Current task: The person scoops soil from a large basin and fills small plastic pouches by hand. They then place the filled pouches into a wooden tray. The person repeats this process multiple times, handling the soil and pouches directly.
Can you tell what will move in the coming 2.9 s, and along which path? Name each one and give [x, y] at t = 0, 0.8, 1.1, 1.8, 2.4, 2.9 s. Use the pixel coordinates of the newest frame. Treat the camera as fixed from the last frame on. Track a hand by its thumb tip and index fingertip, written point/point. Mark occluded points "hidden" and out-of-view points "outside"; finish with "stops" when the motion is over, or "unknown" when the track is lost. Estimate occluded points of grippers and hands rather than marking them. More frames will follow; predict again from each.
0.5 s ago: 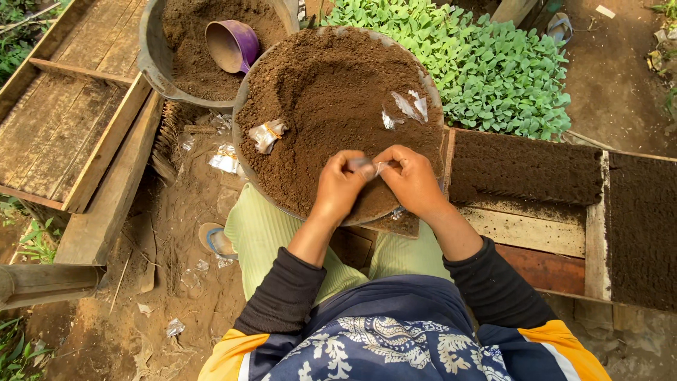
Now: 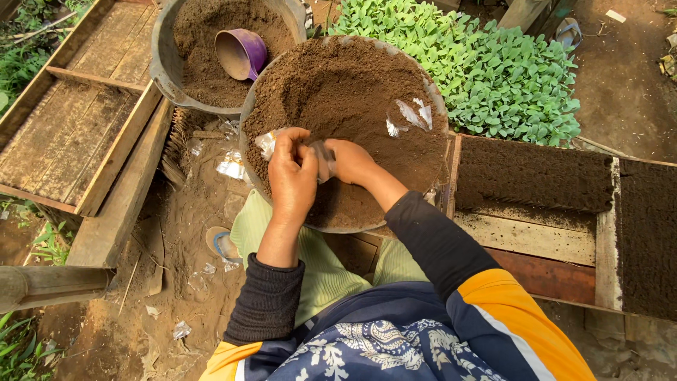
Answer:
small clear plastic pouch: [320, 161] [361, 178] [359, 173] [335, 170] [340, 171] [343, 166]
left hand: [309, 151]/[309, 138] [359, 174]/[356, 156] [361, 171]/[354, 154] [315, 140]/[336, 154] [304, 151]/[339, 156] [304, 148]/[339, 147]
right hand: [326, 170]/[324, 154] [371, 128]/[373, 110] [371, 148]/[370, 131] [366, 175]/[366, 153] [348, 121]/[379, 106] [345, 133]/[354, 118]

